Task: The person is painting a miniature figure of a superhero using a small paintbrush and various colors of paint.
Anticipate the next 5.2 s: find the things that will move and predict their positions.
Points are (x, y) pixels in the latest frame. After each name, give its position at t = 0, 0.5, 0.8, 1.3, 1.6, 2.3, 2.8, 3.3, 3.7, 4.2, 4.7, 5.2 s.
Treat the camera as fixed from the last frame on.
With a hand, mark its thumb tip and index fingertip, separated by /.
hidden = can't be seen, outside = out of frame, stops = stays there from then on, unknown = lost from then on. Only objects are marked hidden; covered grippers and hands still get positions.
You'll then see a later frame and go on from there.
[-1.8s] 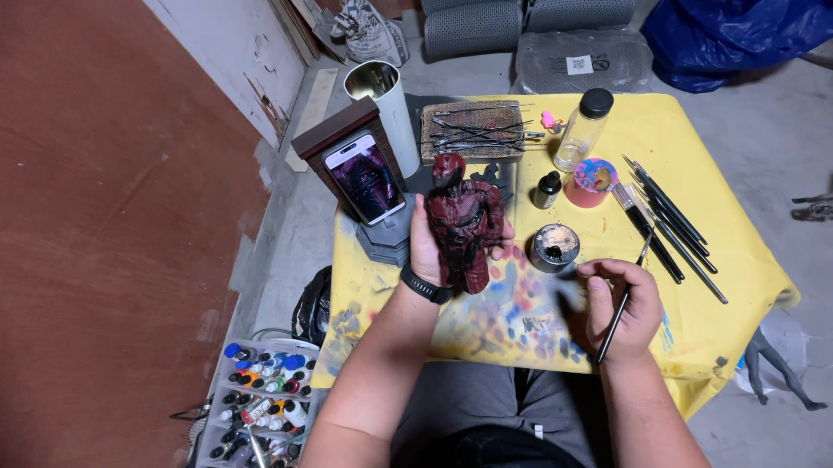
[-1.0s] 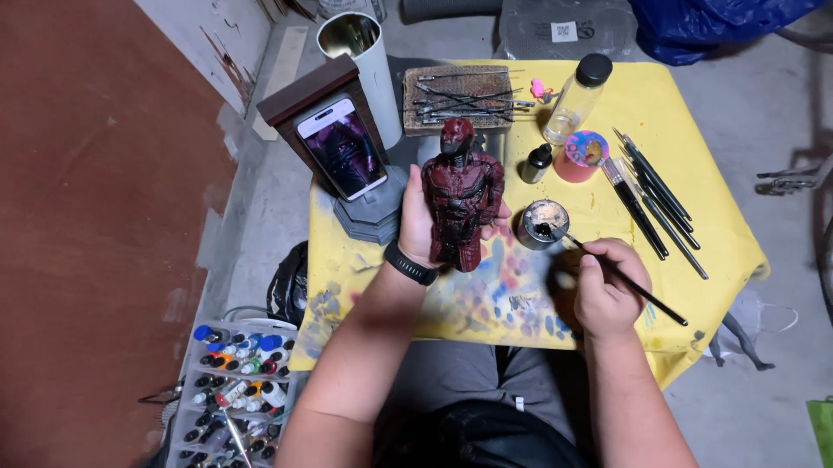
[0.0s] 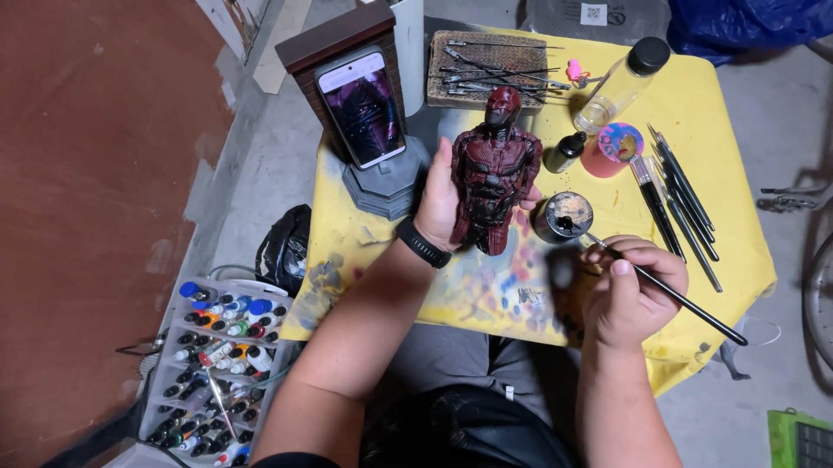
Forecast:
long black fine-tip paintbrush: (664, 287) (623, 255) (610, 261) (606, 259) (605, 258) (606, 258) (606, 257) (605, 257) (603, 258) (603, 260) stops
left hand: (444, 140)/(525, 147) (448, 134)/(522, 148) (449, 148)/(514, 150) (450, 146)/(512, 146) (450, 147)/(512, 147) (450, 151)/(513, 149) (452, 151)/(511, 150) (454, 151)/(512, 151) (452, 147)/(516, 153) (452, 145)/(518, 157) (458, 154)/(512, 148) (454, 147)/(514, 152)
right hand: (619, 258)/(628, 260) (590, 230)/(591, 221) (577, 232)/(578, 224) (572, 227)/(572, 219) (569, 226)/(568, 218) (568, 226)/(566, 221) (569, 225)/(568, 221) (569, 228)/(568, 221) (565, 228)/(563, 223) (562, 229)/(559, 225) (562, 230)/(558, 226) (559, 233)/(555, 231)

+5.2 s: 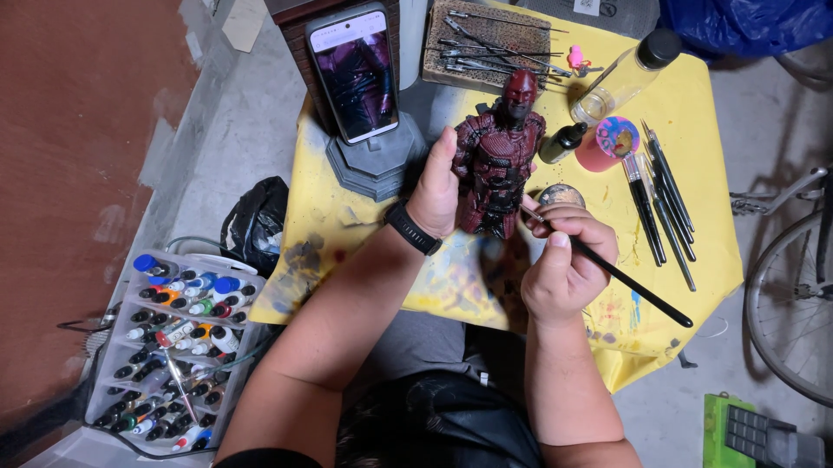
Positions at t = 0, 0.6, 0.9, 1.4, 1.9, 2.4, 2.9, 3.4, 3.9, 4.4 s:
dark red superhero figure: (501, 156) (502, 155) (503, 150) (507, 153) (522, 159) (560, 185) stops
long black fine-tip paintbrush: (607, 265) (665, 269) (649, 252) (655, 272) (651, 237) (704, 223) (762, 229) (705, 287) (698, 286) (692, 284)
left hand: (454, 128)/(518, 139) (455, 136)/(500, 125) (462, 135)/(503, 121) (468, 139)/(507, 127) (483, 163)/(492, 106) (532, 239)/(534, 120) (545, 238)/(529, 134) (550, 246)/(522, 140) stops
right hand: (560, 229)/(555, 227) (622, 237)/(619, 238) (607, 229)/(603, 229) (609, 237)/(610, 234) (643, 210)/(644, 195) (695, 189)/(693, 175) (739, 204)/(743, 187) (651, 246)/(657, 246) (639, 243)/(641, 243) (635, 240)/(637, 243)

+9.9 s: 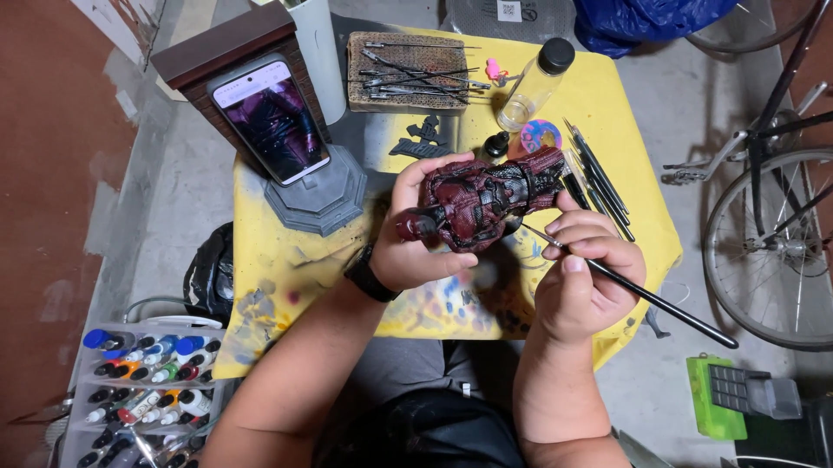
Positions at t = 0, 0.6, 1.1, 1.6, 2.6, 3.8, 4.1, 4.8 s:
long black fine-tip paintbrush: (630, 285) (618, 295) (614, 295) (611, 295) (614, 294) (621, 298) (606, 296) (619, 280)
left hand: (482, 258)/(446, 163) (487, 263)/(443, 178) (487, 262)/(443, 179) (489, 263)/(445, 180) (489, 262)/(447, 181) (476, 258)/(448, 161) (472, 255)/(449, 159) (458, 220)/(437, 155)
right hand: (570, 254)/(573, 252) (551, 266)/(553, 267) (545, 264)/(547, 266) (543, 263)/(545, 264) (550, 261)/(550, 263) (561, 264)/(564, 257) (544, 258)/(550, 253) (561, 249)/(564, 243)

